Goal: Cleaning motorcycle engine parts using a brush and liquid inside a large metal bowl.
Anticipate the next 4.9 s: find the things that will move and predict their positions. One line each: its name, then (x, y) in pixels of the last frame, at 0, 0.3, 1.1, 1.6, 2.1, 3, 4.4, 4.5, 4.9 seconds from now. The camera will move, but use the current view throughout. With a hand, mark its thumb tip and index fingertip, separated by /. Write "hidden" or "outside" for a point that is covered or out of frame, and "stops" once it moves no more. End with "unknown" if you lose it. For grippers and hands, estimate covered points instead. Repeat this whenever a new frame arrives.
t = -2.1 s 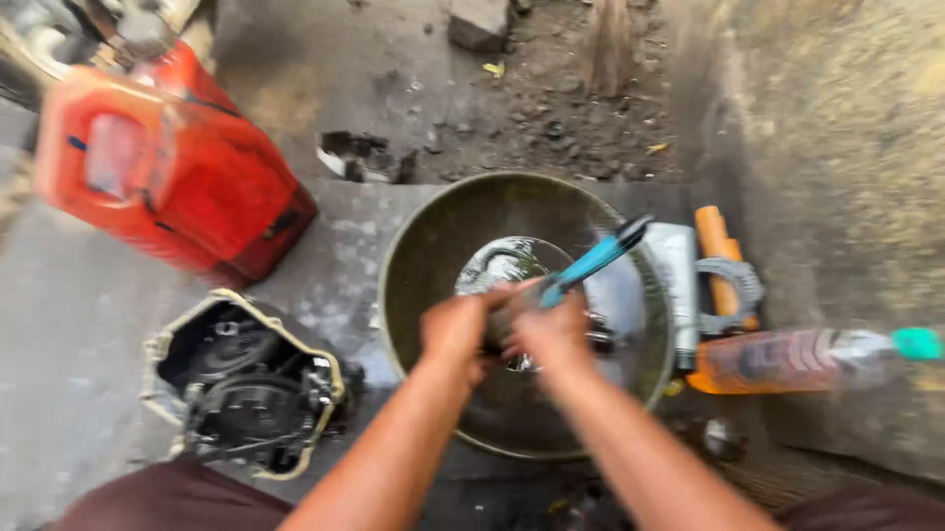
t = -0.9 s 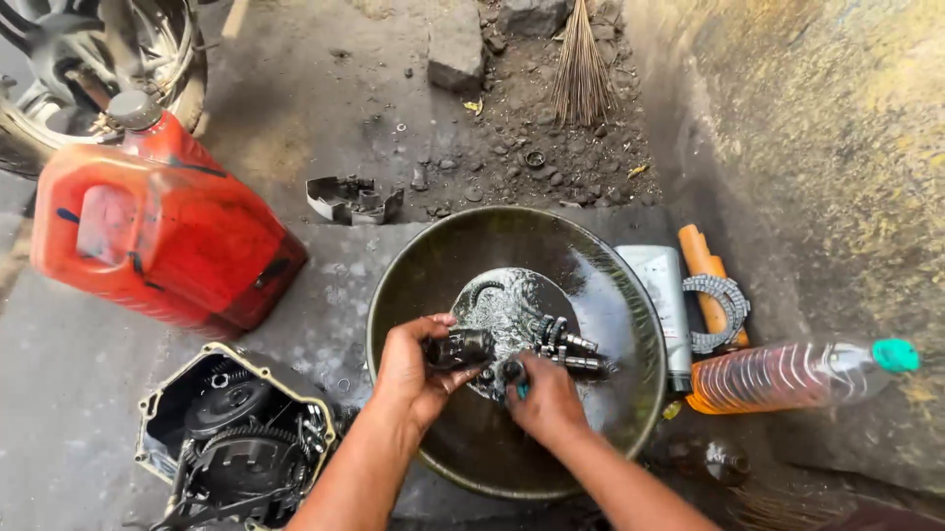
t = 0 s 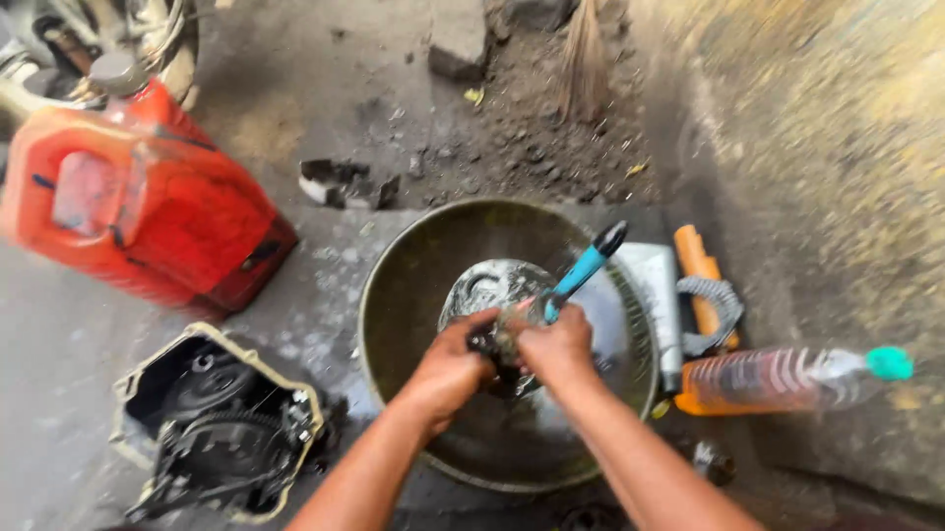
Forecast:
paintbrush with blue and black handle: (561, 289) (551, 298) (539, 307) (593, 307) (503, 371) (564, 282) (549, 355) (519, 377) (554, 318)
dark cylindrical metal engine part: (487, 341) (477, 335) (469, 343) (489, 330) (455, 328) (491, 356) (466, 368) (471, 372) (477, 373)
left hand: (495, 364)/(498, 314) (487, 370)/(494, 312) (485, 370)/(488, 308) (467, 317)/(478, 306) (468, 348)/(456, 311) (479, 373)/(486, 326) (458, 338)/(450, 314) (458, 334)/(461, 327) (476, 330)/(482, 340)
right hand: (503, 322)/(526, 324) (505, 329)/(511, 315) (495, 331)/(513, 316) (527, 316)/(534, 325) (502, 376)/(502, 362) (507, 310)/(523, 320) (525, 369)/(534, 355) (512, 387)/(516, 367) (492, 347)/(503, 338)

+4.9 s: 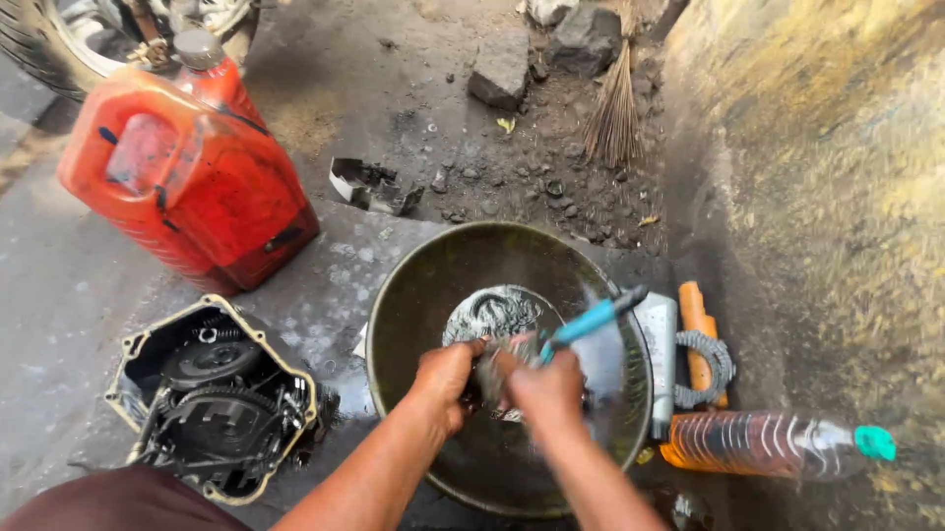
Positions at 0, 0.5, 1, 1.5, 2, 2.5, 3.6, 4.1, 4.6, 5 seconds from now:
paintbrush with blue and black handle: (564, 335) (570, 352) (572, 347) (574, 337) (568, 328) (550, 335) (557, 365) (546, 341) (545, 347) (529, 344)
dark cylindrical metal engine part: (481, 378) (490, 392) (495, 389) (492, 386) (489, 384) (485, 371) (481, 361) (479, 378) (470, 378) (465, 368)
left hand: (486, 337)/(489, 347) (489, 347)/(485, 354) (488, 351)/(485, 356) (485, 346)/(477, 355) (481, 346)/(477, 357) (488, 341)/(486, 350) (474, 331)/(487, 336) (473, 351)/(495, 350) stops
right hand: (501, 354)/(511, 348) (503, 363)/(505, 366) (505, 353)/(507, 358) (509, 349)/(509, 359) (514, 354)/(523, 349) (505, 358)/(518, 366) (522, 397)/(536, 385) (484, 358)/(500, 347) (526, 317)/(531, 316) (549, 300)/(543, 294)

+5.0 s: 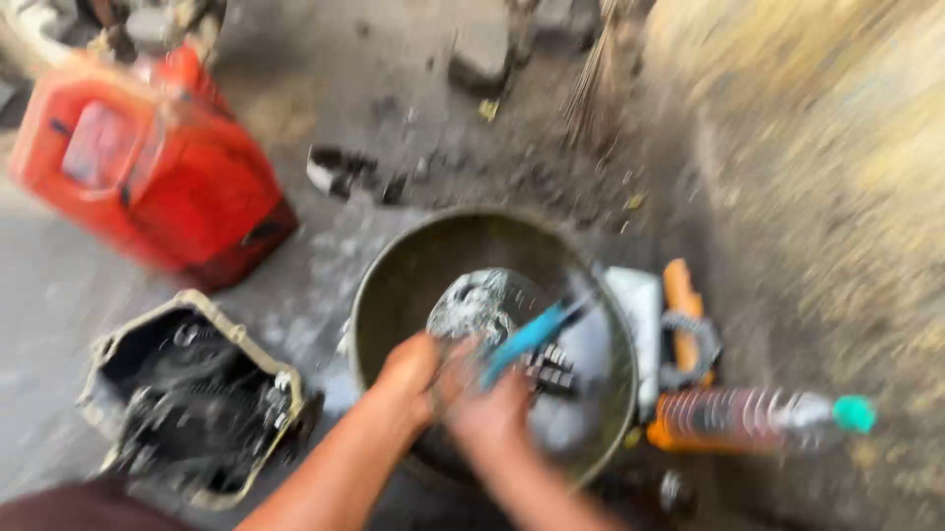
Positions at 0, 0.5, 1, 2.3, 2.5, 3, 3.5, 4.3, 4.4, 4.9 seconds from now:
paintbrush with blue and black handle: (508, 351) (547, 361) (569, 337) (552, 331) (539, 340) (522, 347) (538, 327) (559, 319) (523, 350) (517, 346)
dark cylindrical metal engine part: (444, 378) (455, 374) (467, 363) (462, 359) (443, 352) (430, 342) (461, 353) (486, 361) (447, 360) (443, 356)
left hand: (455, 353)/(481, 352) (436, 327)/(464, 341) (461, 319)/(485, 346) (480, 388)/(459, 354) (471, 387)/(453, 354) (453, 356)/(444, 331) (470, 364)/(466, 341) (473, 372)/(462, 348) (488, 367)/(461, 351) (488, 357)/(467, 348)
right hand: (527, 306)/(521, 300) (509, 366)/(531, 367) (503, 349)/(513, 338) (495, 360)/(496, 346) (483, 358)/(489, 350) (492, 352)/(505, 358) (493, 349)/(507, 343) (507, 340)/(514, 338) (486, 356)/(495, 348) (468, 367)/(489, 350)

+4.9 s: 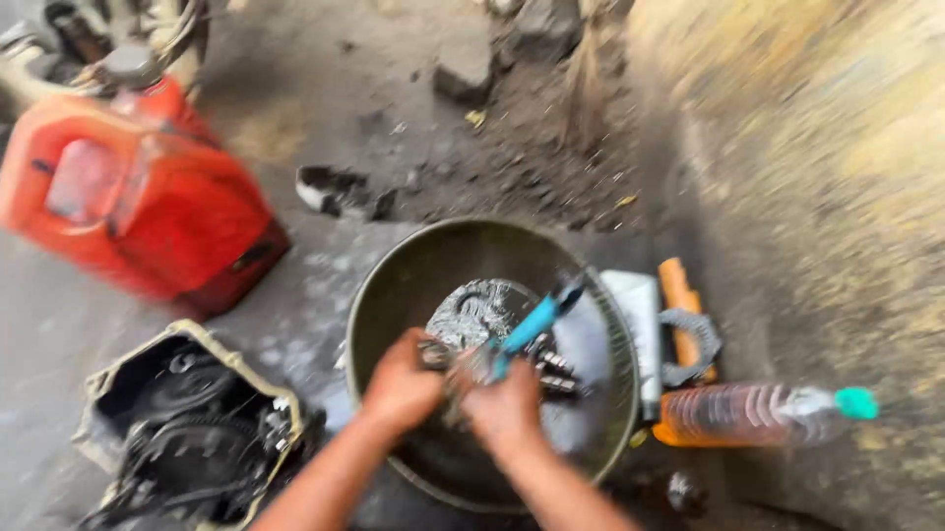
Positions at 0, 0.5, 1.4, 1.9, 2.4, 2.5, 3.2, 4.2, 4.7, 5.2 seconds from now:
paintbrush with blue and black handle: (514, 342) (526, 355) (510, 346) (508, 349) (549, 315) (540, 326) (524, 361) (536, 339) (530, 325) (522, 314)
dark cylindrical metal engine part: (437, 357) (419, 337) (437, 364) (444, 369) (465, 368) (459, 371) (458, 371) (441, 354) (456, 358) (460, 371)
left hand: (481, 355)/(461, 348) (432, 363)/(440, 334) (465, 367)/(447, 357) (447, 383)/(436, 350) (452, 394)/(458, 342) (445, 392)/(455, 345) (459, 389)/(462, 356) (460, 377)/(437, 347) (466, 370)/(447, 332) (447, 377)/(457, 353)
right hand: (465, 366)/(485, 348) (491, 393)/(500, 382) (494, 342)/(515, 344) (496, 372)/(503, 366) (483, 343)/(504, 351) (480, 345)/(498, 346) (499, 364)/(515, 361) (503, 352)/(523, 349) (484, 345)/(492, 338) (470, 347)/(477, 336)

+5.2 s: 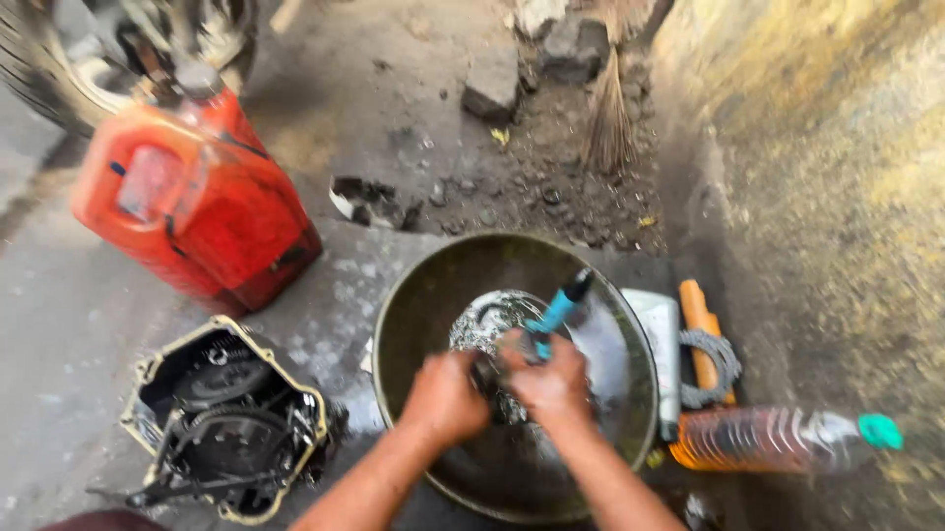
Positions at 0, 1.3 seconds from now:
paintbrush with blue and black handle: (546, 322) (528, 351)
dark cylindrical metal engine part: (483, 375) (451, 352)
left hand: (470, 379)/(480, 358) (444, 312)/(463, 312)

